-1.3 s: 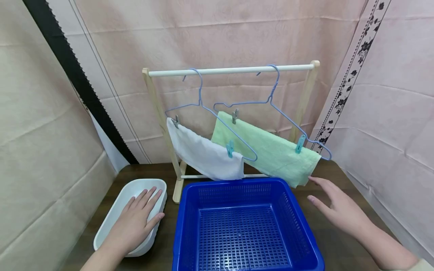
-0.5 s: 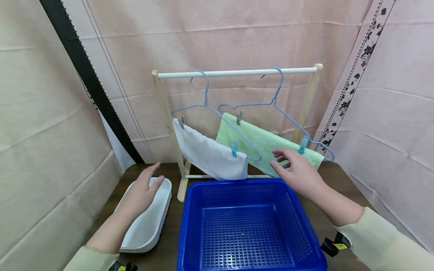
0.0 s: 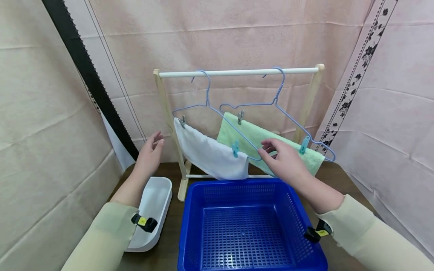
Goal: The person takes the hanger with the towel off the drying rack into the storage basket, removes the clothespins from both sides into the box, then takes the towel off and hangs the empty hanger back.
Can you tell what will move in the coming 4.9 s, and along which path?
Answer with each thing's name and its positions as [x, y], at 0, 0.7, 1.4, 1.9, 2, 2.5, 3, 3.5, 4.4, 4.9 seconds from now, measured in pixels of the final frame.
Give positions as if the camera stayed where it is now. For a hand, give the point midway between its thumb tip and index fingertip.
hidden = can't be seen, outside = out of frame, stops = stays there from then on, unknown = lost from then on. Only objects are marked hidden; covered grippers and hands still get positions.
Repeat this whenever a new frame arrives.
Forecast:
blue wire hanger: [207, 106] [207, 106] [208, 105] [210, 104] [210, 104] [214, 102] [220, 94] [228, 95] [250, 120] [258, 136]
white towel: [210, 154] [210, 154] [212, 154] [215, 154] [215, 154] [217, 154] [220, 151] [227, 156] [241, 188] [248, 200]
gray clothespin: [182, 121] [182, 121] [183, 122] [185, 124] [185, 123] [186, 123] [187, 116] [191, 119] [195, 152] [200, 172]
teal clothespin: [235, 149] [235, 148] [238, 146] [242, 145] [242, 144] [245, 143] [251, 140] [260, 143] [291, 170] [301, 180]
left hand: [161, 135] [168, 124] [170, 125] [170, 125] [171, 125] [171, 125] [170, 125] [170, 125] [170, 130] [171, 130]
right hand: [257, 146] [244, 141] [245, 138] [249, 134] [250, 133] [255, 132] [264, 128] [276, 131] [310, 156] [319, 165]

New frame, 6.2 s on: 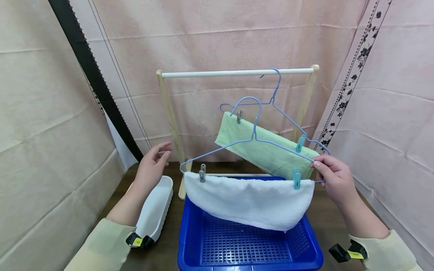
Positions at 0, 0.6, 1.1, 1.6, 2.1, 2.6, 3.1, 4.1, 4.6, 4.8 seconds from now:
left hand: [169, 147] [173, 160] [178, 167] [191, 176] [196, 178] [199, 175] [199, 176] stops

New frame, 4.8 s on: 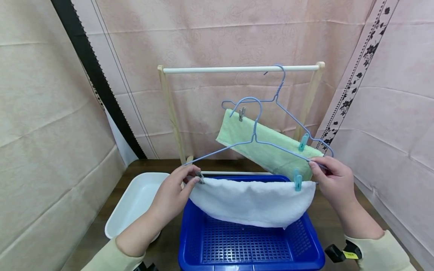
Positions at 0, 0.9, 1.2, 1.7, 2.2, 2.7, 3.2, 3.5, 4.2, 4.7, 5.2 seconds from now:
gray clothespin: [201, 178] [198, 178] [197, 177] [194, 176] [190, 174] [182, 173] [173, 171] [165, 167] [154, 169] [150, 168] [150, 178]
left hand: [198, 177] [192, 175] [189, 174] [185, 171] [183, 170] [177, 169] [169, 166] [162, 163] [153, 162] [151, 168] [151, 181]

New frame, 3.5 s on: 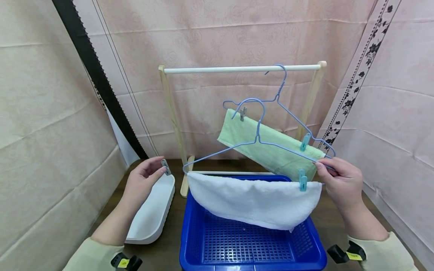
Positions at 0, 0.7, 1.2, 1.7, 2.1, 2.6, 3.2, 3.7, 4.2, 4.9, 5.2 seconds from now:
blue wire hanger: [258, 142] [256, 143] [256, 145] [254, 146] [253, 146] stops
gray clothespin: [166, 167] [156, 169] [151, 168] [151, 178] [152, 180] [153, 182] [155, 184] [155, 187] [158, 187] [157, 187] hidden
left hand: [164, 163] [154, 162] [152, 168] [153, 181] [152, 183] [153, 185] [153, 187] [153, 190] stops

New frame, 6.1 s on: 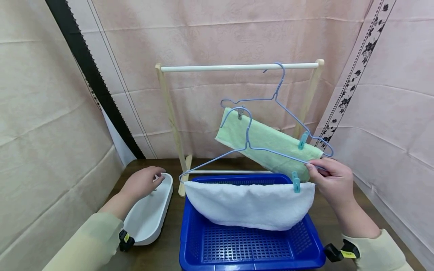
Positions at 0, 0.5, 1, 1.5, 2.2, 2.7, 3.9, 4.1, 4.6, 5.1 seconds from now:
white towel: [249, 205] [250, 205] [249, 204] [250, 203] [249, 204] [249, 204] [252, 212] [254, 214] [256, 214] [258, 215]
left hand: [163, 176] [163, 175] [170, 178] [179, 181] [205, 187] [229, 184] [274, 182] [278, 181] [287, 179] [292, 178]

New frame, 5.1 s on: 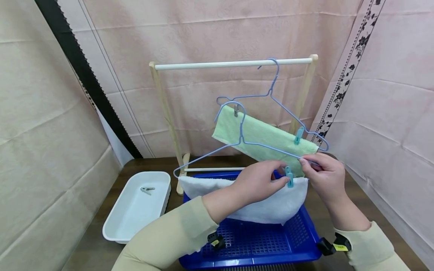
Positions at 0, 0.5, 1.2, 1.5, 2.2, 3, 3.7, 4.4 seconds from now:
white towel: [255, 211] [256, 211] [260, 213] [260, 213] [260, 213] [256, 213] [254, 209] [249, 200]
teal clothespin: [289, 177] [291, 178] [290, 181] [291, 181] [290, 180] [290, 176] [277, 174] [251, 172]
left hand: [288, 174] [290, 174] [292, 177] [291, 177] [288, 175] [289, 171] [279, 169] [253, 170]

